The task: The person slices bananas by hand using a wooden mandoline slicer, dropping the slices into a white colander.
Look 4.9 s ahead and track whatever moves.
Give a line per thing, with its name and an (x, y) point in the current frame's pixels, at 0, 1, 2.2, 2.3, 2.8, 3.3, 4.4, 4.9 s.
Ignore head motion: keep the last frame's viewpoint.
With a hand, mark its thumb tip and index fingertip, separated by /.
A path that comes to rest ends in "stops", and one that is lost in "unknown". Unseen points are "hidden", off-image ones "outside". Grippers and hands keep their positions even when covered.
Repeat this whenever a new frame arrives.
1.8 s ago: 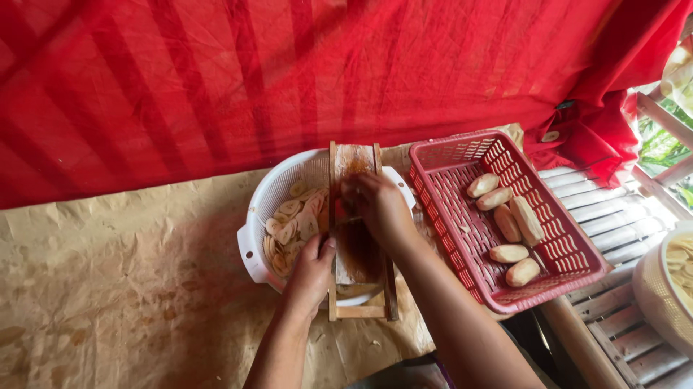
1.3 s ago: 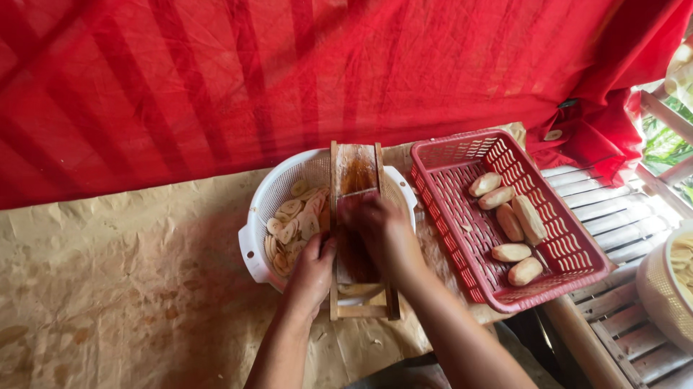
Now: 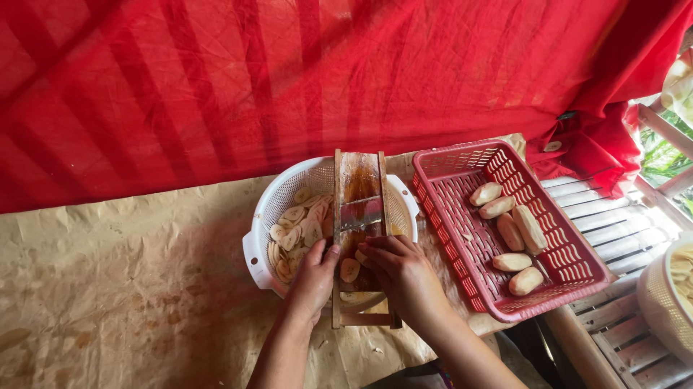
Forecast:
wooden mandoline slicer: (363, 236) (363, 238) (363, 236) (363, 235) (362, 234) (363, 236) (362, 234) (352, 225)
short peeled banana piece: (363, 256) (358, 189) (348, 219) (351, 248) (355, 195) hidden (351, 187) (351, 187)
right hand: (370, 266)/(361, 246) (356, 189)/(351, 180) (360, 223)/(351, 210) (357, 255)/(350, 241) (360, 193)/(352, 183) (355, 232)/(345, 218) (401, 220)/(401, 210) (364, 264)/(345, 236)

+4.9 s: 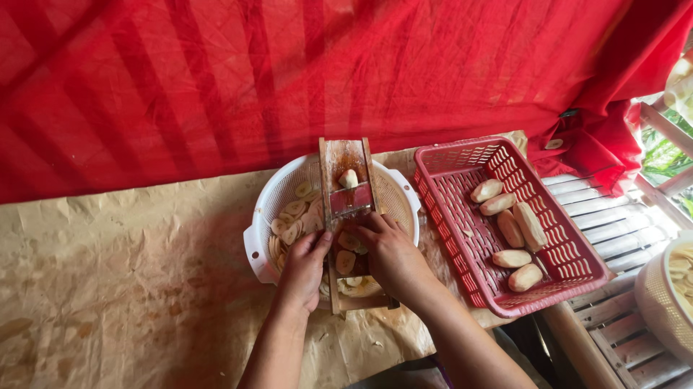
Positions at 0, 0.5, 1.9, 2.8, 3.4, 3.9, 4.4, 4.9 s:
short peeled banana piece: (349, 178) (349, 178) (345, 183) (347, 203) (342, 226) (345, 196) (356, 198) (352, 205)
left hand: (328, 233)/(339, 230) (324, 230)/(336, 228) (328, 232)/(336, 230) (333, 231)/(338, 239) (332, 233)/(339, 237) (334, 233)/(337, 240) (339, 236)/(333, 241) (341, 236)/(335, 234)
right hand: (364, 258)/(345, 230) (366, 283)/(343, 264) (343, 185)/(342, 168) (348, 215)/(352, 198) (342, 235)/(348, 217) (343, 202)/(352, 187) (360, 209)/(364, 186) (350, 217)/(342, 202)

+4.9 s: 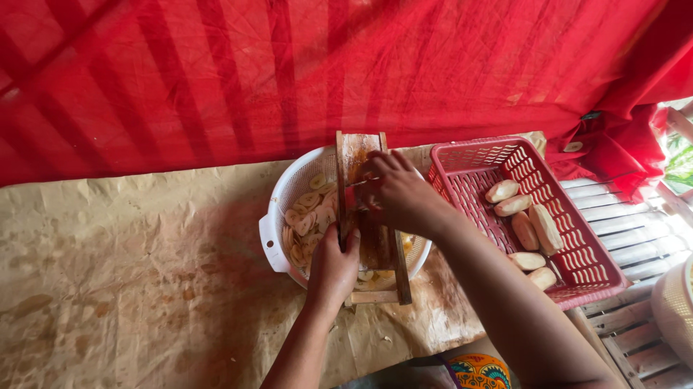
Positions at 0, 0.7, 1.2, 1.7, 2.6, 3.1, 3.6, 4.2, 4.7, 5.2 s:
short peeled banana piece: (372, 197) (367, 207) (360, 211) (365, 181) (372, 187) (369, 208) (370, 213) (376, 189) (358, 223) (359, 207)
right hand: (366, 209)/(359, 193) (370, 216)/(368, 198) (361, 218)/(360, 197) (362, 190)/(366, 173) (369, 193)/(376, 179) (370, 214)/(373, 196) (372, 216)/(374, 199) (375, 192)/(378, 177) (358, 228)/(362, 213) (361, 209)/(362, 195)

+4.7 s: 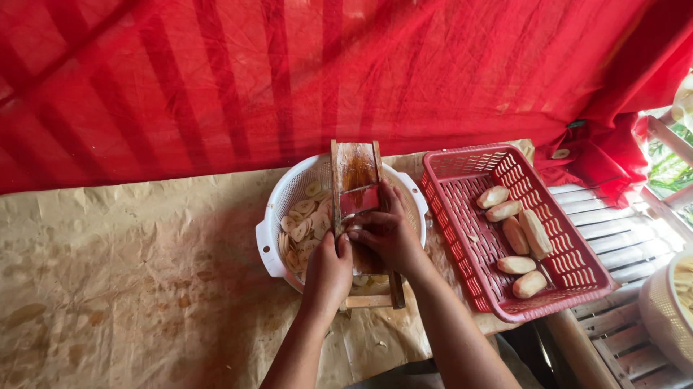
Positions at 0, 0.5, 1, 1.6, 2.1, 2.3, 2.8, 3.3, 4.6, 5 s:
short peeled banana piece: (353, 229) (354, 214) (357, 202) (357, 217) hidden hidden hidden hidden hidden hidden
peeled banana: (493, 197) (493, 197) (493, 197) (493, 197) (493, 197) (493, 197) (493, 197) (493, 197) (419, 184) (355, 172)
right hand: (353, 235)/(356, 219) (355, 215)/(357, 202) (353, 210)/(355, 195) (354, 219)/(356, 209) (358, 220)/(356, 212) (361, 217)/(361, 211) (364, 222)/(364, 217) (366, 186)/(372, 179) (425, 198)/(436, 156) (347, 188)/(356, 148)

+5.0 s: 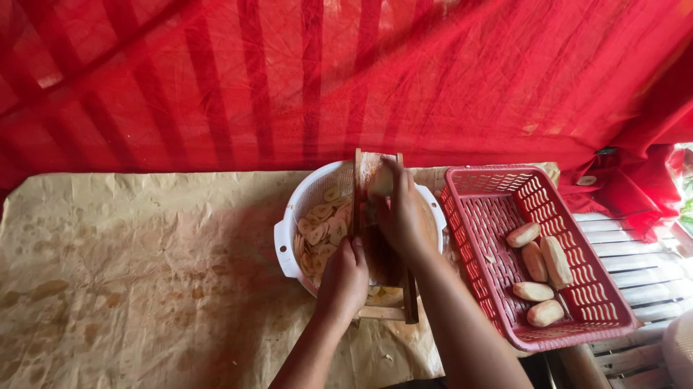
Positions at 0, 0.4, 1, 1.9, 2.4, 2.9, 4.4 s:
peeled banana: (380, 182) (376, 239) (376, 223) (386, 223) (380, 190) (374, 176) (382, 246)
left hand: (358, 239)/(361, 250) (358, 237)/(363, 248) (356, 238)/(361, 235) (356, 237)/(360, 238) (358, 239)/(359, 242) (356, 239)/(358, 241) (358, 236)/(364, 246)
right hand: (371, 196)/(384, 158) (372, 256)/(384, 217) (371, 237)/(381, 201) (380, 239)/(389, 199) (375, 211)/(383, 173) (364, 186)/(374, 148) (385, 268)/(385, 229)

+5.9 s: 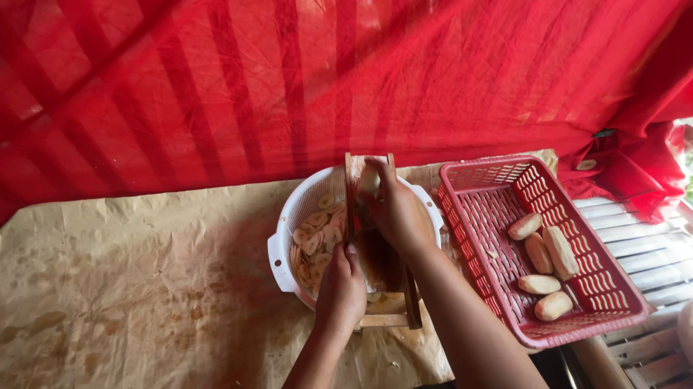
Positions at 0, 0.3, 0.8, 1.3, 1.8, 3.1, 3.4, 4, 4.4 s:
wooden mandoline slicer: (378, 240) (378, 236) (322, 214) (287, 213) (385, 249) (389, 245) (386, 248) (386, 249) (387, 243)
peeled banana: (368, 182) (379, 243) (414, 178) (380, 208) (431, 248) (391, 249) (392, 192) (390, 188) (392, 268)
left hand: (351, 246)/(353, 244) (353, 245)/(358, 244) (276, 224)/(293, 226) (245, 211)/(269, 224) (367, 253)/(363, 254) (363, 254)/(361, 239) (363, 257)/(362, 244) (362, 257)/(362, 245) (361, 255)/(359, 237)
right hand: (365, 198)/(372, 166) (374, 251)/(380, 218) (411, 180)/(426, 155) (363, 227)/(372, 193) (424, 262)/(448, 220) (390, 266)/(397, 229) (389, 209)/(395, 173) (383, 196)/(393, 162) (388, 288)/(396, 246)

